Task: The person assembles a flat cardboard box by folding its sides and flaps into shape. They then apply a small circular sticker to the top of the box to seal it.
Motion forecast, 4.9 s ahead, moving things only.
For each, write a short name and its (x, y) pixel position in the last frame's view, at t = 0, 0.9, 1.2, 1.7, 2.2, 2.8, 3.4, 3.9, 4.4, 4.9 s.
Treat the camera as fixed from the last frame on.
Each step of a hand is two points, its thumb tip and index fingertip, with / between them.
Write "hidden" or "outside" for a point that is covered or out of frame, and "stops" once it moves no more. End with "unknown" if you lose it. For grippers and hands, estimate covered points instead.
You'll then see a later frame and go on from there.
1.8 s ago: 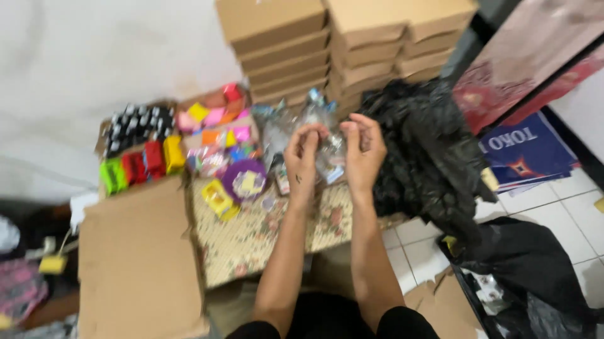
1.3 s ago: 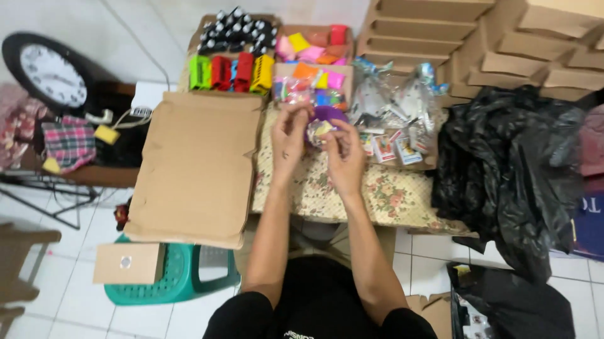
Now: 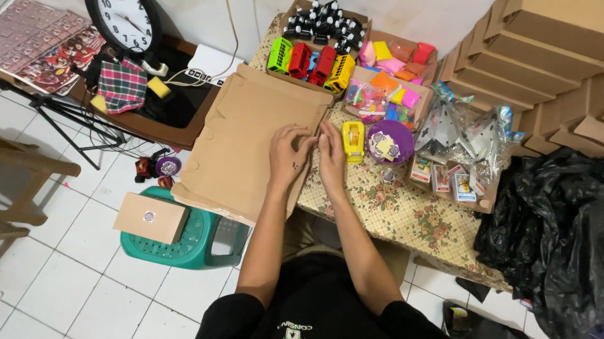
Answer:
brown cardboard box blank: (250, 143) (245, 143) (246, 141) (311, 80) (444, 82) (448, 107) (459, 120) (459, 128) (442, 120) (409, 106)
left hand: (317, 139)/(310, 135) (298, 128)/(297, 128) (293, 120)/(291, 123) (353, 141)/(355, 137) (384, 125)/(352, 108) (399, 134)/(369, 108) (362, 139)/(371, 124) (371, 145)/(389, 139) (390, 146)/(385, 132) (403, 138)/(398, 129)
right hand: (324, 135)/(327, 121) (307, 135)/(305, 124) (303, 121)/(307, 109) (383, 93)/(385, 92) (471, 136)/(459, 124) (460, 165)/(452, 155) (498, 171)/(501, 163) (497, 176)/(499, 167) (490, 170)/(495, 160) (418, 166)/(434, 159)

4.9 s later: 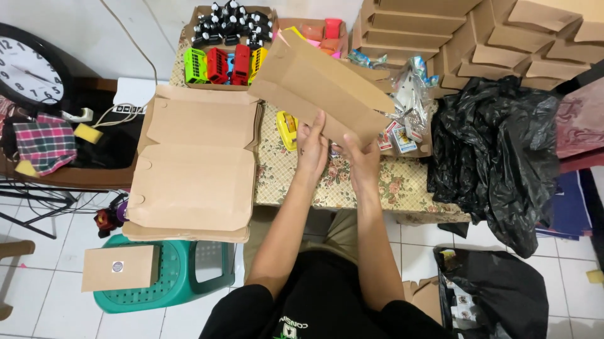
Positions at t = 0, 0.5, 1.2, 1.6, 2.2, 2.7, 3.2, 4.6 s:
brown cardboard box blank: (326, 83) (329, 87) (335, 89) (342, 93) (356, 95) (356, 95) (355, 96) (339, 99)
left hand: (320, 113)/(315, 106) (340, 124)/(339, 123) (329, 118)/(334, 114) (331, 117)/(332, 111) (323, 116)/(327, 109) (329, 116)/(332, 108) (294, 113)/(301, 104) (301, 121)/(290, 113)
right hand: (345, 136)/(359, 126) (356, 127)/(363, 125) (363, 119)/(370, 114) (376, 123)/(366, 121) (396, 128)/(380, 119) (386, 130)/(385, 122) (396, 128)/(387, 118) (386, 133)/(383, 119)

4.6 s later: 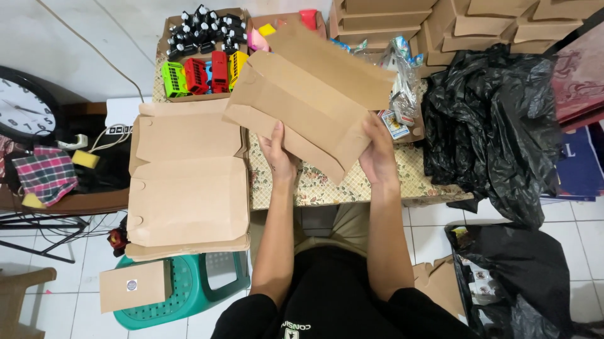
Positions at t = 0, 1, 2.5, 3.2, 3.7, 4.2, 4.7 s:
brown cardboard box blank: (313, 96) (317, 101) (297, 78) (313, 86) (330, 85) (350, 85) (362, 82)
left hand: (278, 124)/(266, 117) (265, 136)/(281, 121) (304, 109)/(294, 104) (306, 119)/(297, 112) (293, 117)/(284, 109) (307, 127)/(299, 117) (321, 137)/(310, 118)
right hand: (367, 124)/(362, 109) (349, 129)/(354, 118) (331, 123)/(337, 114) (348, 121)/(349, 124) (364, 120)/(365, 121) (373, 123)/(374, 119) (376, 121)/(394, 109)

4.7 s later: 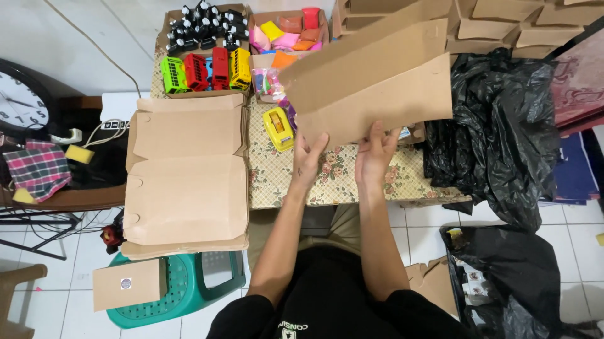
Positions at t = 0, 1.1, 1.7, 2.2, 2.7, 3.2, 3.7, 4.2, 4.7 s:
brown cardboard box blank: (368, 83) (291, 87) (308, 91) (314, 92) (319, 91) (309, 112) (314, 118) (321, 113) (331, 103)
left hand: (326, 137)/(314, 117) (287, 122)/(288, 118) (302, 122)/(301, 119) (296, 122)/(295, 113) (264, 121)/(271, 113) (249, 116)/(260, 113) (255, 119)/(277, 108) (270, 128)/(294, 113) (324, 129)/(316, 112)
right hand: (381, 123)/(399, 111) (369, 124)/(373, 106) (338, 132)/(342, 130) (354, 124)/(349, 127) (361, 125)/(361, 119) (380, 156)/(367, 109) (370, 133)/(362, 113) (368, 133)/(359, 121) (369, 130)/(370, 121)

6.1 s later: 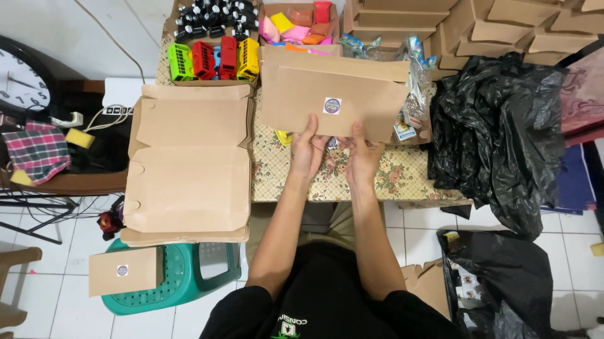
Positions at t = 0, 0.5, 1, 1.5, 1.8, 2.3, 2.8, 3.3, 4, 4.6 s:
brown cardboard box blank: (333, 94) (335, 94) (332, 95) (333, 128) (348, 133) (356, 124) (363, 110) (366, 93) (362, 89) (356, 88)
left hand: (311, 116)/(312, 106) (295, 115)/(293, 105) (285, 114)/(273, 105) (293, 106)/(281, 96) (332, 120)/(319, 82) (300, 117)/(297, 89) (293, 82)/(281, 61) (294, 41)/(299, 41) (313, 34)/(317, 26) (324, 29)/(325, 15)
right hand: (359, 120)/(361, 119) (365, 118)/(366, 117) (411, 123)/(392, 107) (352, 137)/(366, 106) (368, 131)/(376, 112) (384, 125)/(399, 107) (415, 106)/(440, 86) (334, 44)/(329, 25) (328, 23)/(326, 13) (332, 28)/(328, 21)

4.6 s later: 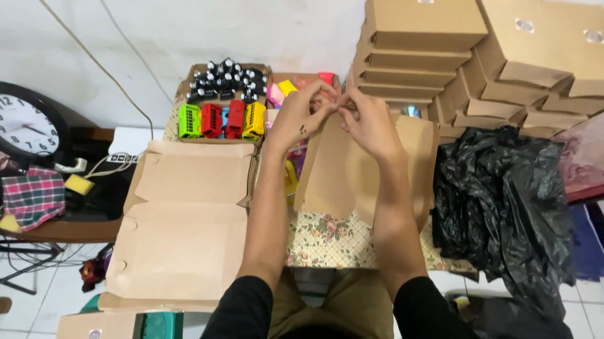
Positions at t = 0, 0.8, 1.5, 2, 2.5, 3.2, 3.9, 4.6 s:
brown cardboard box blank: (363, 165) (369, 165) (367, 172) (370, 172) (359, 169) (349, 165) (340, 161) (339, 167)
left hand: (333, 109)/(334, 98) (336, 105)/(334, 111) (328, 116)/(330, 118) (323, 121)/(327, 120) (324, 118)/(327, 118) (326, 123)/(328, 122) (313, 121)/(320, 113) (327, 118)/(320, 134)
right hand: (341, 110)/(338, 104) (347, 114)/(342, 108) (343, 124)/(343, 124) (352, 130)/(351, 130) (350, 127)/(350, 128) (342, 126)/(342, 122) (358, 115)/(359, 111) (344, 132)/(342, 128)

